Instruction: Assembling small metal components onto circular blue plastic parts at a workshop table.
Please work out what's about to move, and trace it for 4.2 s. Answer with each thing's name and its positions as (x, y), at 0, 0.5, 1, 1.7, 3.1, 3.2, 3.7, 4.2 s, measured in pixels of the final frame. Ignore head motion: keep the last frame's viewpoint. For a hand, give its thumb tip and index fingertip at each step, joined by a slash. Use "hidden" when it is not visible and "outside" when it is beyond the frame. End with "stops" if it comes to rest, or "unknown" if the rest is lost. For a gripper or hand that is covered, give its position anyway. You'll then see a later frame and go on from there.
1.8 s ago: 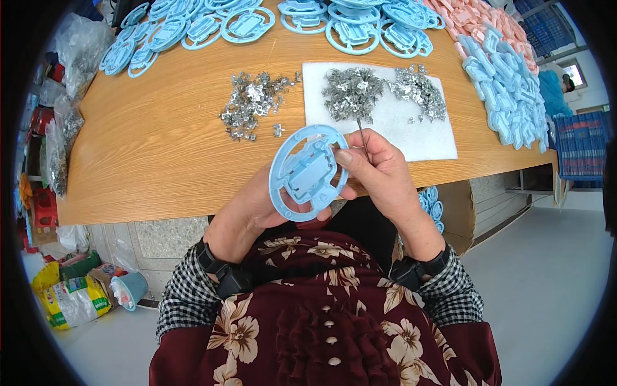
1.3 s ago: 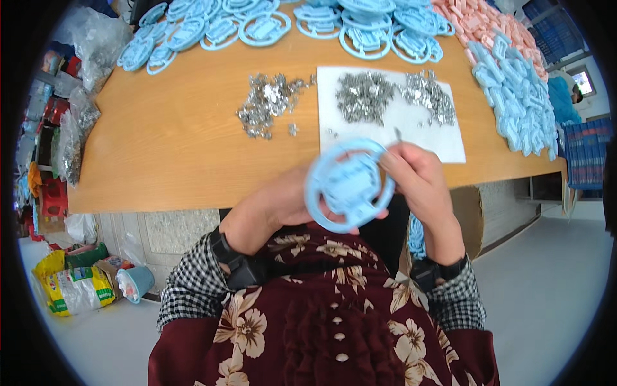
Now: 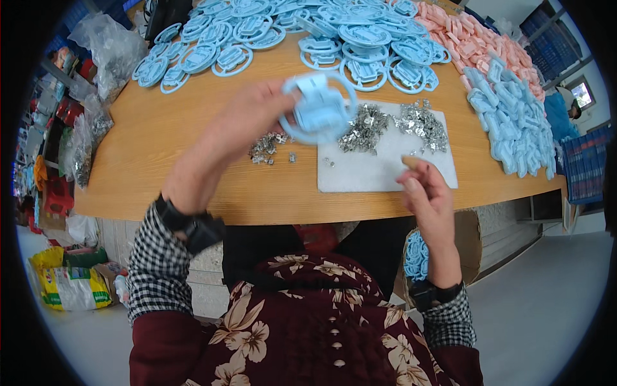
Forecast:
light blue plastic wheel: (318, 108) (289, 221) (274, 216) (275, 187) (307, 181) (306, 181) (304, 183) (302, 184)
small screwdriver: hidden hidden (294, 150) (343, 140) (369, 171) (365, 172) (346, 187) (338, 176)
small metal contact plate: (292, 157) (292, 157) (298, 155) (308, 152) (340, 179) (339, 177) hidden hidden
left hand: (301, 98)/(310, 105) (293, 205)/(305, 199) (287, 200)/(307, 194) (286, 166)/(300, 162) (321, 184)/(320, 159) (320, 184)/(320, 160) (321, 186)/(322, 163) (323, 186)/(323, 166)
right hand: (407, 182)/(404, 167) (333, 193)/(332, 191) (298, 158)/(302, 148) (321, 154)/(324, 153) (348, 178)/(349, 174) (344, 177)/(346, 173) (348, 191)/(343, 172) (351, 189)/(336, 167)

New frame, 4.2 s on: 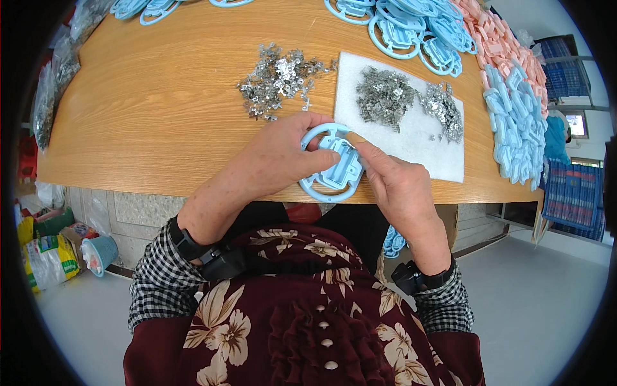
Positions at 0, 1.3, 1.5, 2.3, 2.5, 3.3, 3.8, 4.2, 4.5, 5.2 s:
light blue plastic wheel: (331, 162) (333, 166) (332, 165) (324, 170) stops
small screwdriver: (355, 150) (376, 149) (374, 132) (360, 156) (355, 156) (346, 144) (373, 136) (346, 157) (346, 158) (339, 155)
left hand: (337, 159)/(335, 133) (342, 137)/(344, 137) (342, 131)/(347, 131) (333, 133)/(337, 125) (332, 132)/(336, 127) (343, 155)/(337, 150) (334, 158)/(333, 148) (330, 154)/(334, 133) (327, 152)/(330, 135) (332, 158)/(336, 139)
right hand: (366, 167)/(355, 139) (367, 153)/(365, 139) (356, 143)/(359, 134) (360, 167)/(365, 163) (358, 166)/(365, 163) (360, 162)/(367, 154) (377, 149)/(372, 139) (372, 185)/(354, 160) (370, 184)/(355, 157) (376, 173)/(356, 155)

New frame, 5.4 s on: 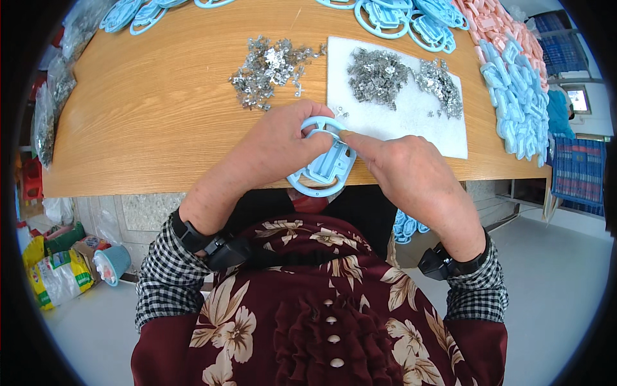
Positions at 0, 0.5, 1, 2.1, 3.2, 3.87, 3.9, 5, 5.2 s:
light blue plastic wheel: (322, 157) (319, 159) (345, 159) (336, 175) (325, 169) (337, 167) (336, 167) (335, 157) (335, 158)
small screwdriver: (335, 137) (337, 142) (390, 112) (391, 179) (441, 124) (410, 133) (405, 125) (387, 138) (389, 139)
small metal contact clip: hidden hidden hidden hidden (427, 115) (367, 121) (365, 122) (358, 140) (360, 142)
left hand: (324, 138)/(328, 122) (319, 144)/(326, 126) (326, 132)/(347, 124) (339, 159)/(353, 132) (329, 130)/(341, 130) (358, 128)/(359, 135) (357, 129)/(357, 134) (329, 118)/(340, 118) (329, 117)/(341, 119)
right hand: (375, 159)/(355, 140) (368, 157)/(355, 133) (391, 123)/(370, 127) (363, 184)/(358, 178) (432, 120)/(436, 115) (378, 129)/(379, 123) (378, 129)/(378, 124) (361, 143)/(367, 144) (365, 146)/(370, 146)

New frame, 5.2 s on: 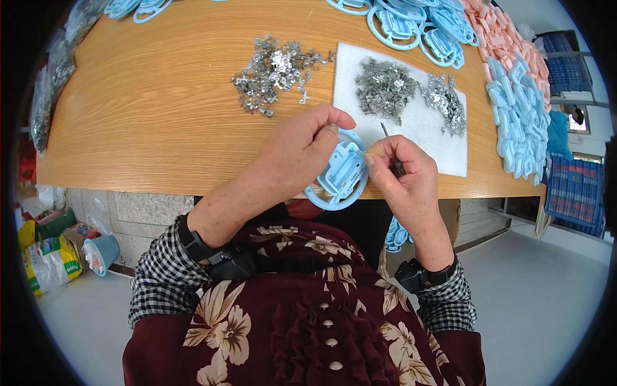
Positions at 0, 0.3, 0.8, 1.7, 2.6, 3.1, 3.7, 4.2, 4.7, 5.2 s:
light blue plastic wheel: (336, 170) (337, 170) (337, 170) (338, 169) (336, 174) (318, 146) (291, 107) (293, 187) (335, 181) (331, 178)
small screwdriver: (392, 154) (391, 153) (363, 175) (362, 152) (392, 133) (391, 122) (368, 120) (329, 117) (401, 142) hidden
small metal contact plate: hidden hidden hidden hidden hidden hidden (324, 124) (343, 128) (362, 131) (368, 133)
left hand: (334, 128)/(345, 130) (332, 127)/(344, 130) (332, 129)/(345, 130) (334, 134)/(350, 127) (347, 131)/(352, 143) (383, 101)/(393, 74) (299, 62)/(313, 61) (313, 149)/(324, 149) (354, 134)/(361, 142) (359, 139)/(363, 147)
right hand: (367, 160)/(373, 160) (365, 156)/(370, 159) (368, 180)/(362, 159) (376, 175)/(367, 143) (387, 145)/(377, 141) (386, 131)/(373, 127) (361, 124)/(361, 116) (333, 132)/(344, 127) (363, 138)/(374, 140) (369, 141)/(382, 133)

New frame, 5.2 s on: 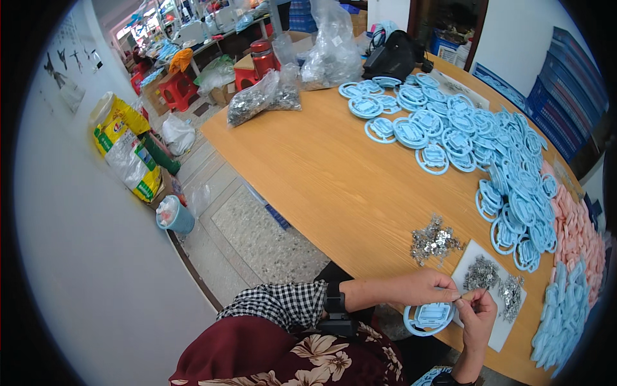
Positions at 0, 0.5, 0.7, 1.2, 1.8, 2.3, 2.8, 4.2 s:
light blue plastic wheel: (429, 313) (429, 314) (421, 300) (424, 308) (423, 309) (424, 309) (424, 309) (432, 297)
small screwdriver: hidden hidden hidden (457, 306) (433, 318) (443, 315) hidden (476, 302)
small metal contact plate: (460, 297) (456, 294) (455, 293) (442, 301) hidden hidden hidden hidden
left hand: (456, 297)/(453, 304) (451, 294)/(453, 296) (431, 279)/(439, 284) (433, 283)/(441, 288) (434, 284)/(442, 285) (432, 283)/(440, 284) (434, 283)/(441, 285) (448, 285)/(453, 295)
right hand: (458, 301)/(467, 300) (467, 299)/(466, 302) (459, 297)/(458, 300) (443, 304)/(446, 307) (437, 323)/(443, 304) (442, 320)/(446, 305) (449, 323)/(449, 305) (468, 307)/(466, 297)

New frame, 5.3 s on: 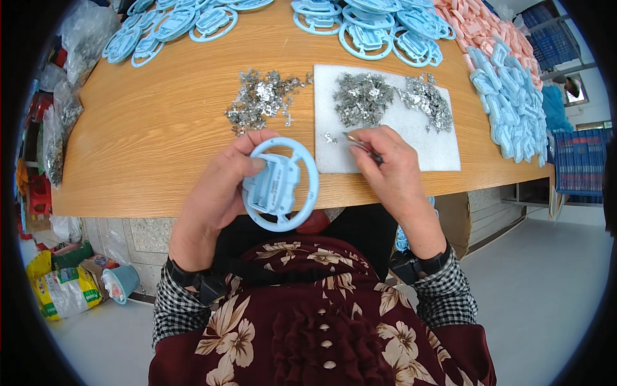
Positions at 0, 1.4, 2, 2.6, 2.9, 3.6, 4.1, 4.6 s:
light blue plastic wheel: (280, 184) (275, 173) (288, 176) (334, 196) (307, 203) (330, 188) stops
small screwdriver: (365, 149) (337, 121) (408, 139) (379, 159) (346, 175) (395, 148) (372, 169) (357, 191)
small metal spring contact: hidden hidden (385, 125) (353, 150) (357, 152) (366, 158) (352, 168) hidden
left hand: (260, 161)/(277, 135) (256, 145)/(276, 131) (266, 147)/(288, 136) (334, 152)/(346, 151) (318, 149)/(325, 151) (332, 153)/(343, 154) (325, 148)/(336, 146) (324, 150)/(337, 147)
right hand: (355, 151)/(359, 137) (322, 118)/(323, 114) (388, 131)/(392, 121) (365, 153)/(369, 143) (356, 172)/(361, 170) (374, 163)/(376, 161) (357, 173)/(363, 166) (367, 189)/(356, 166)

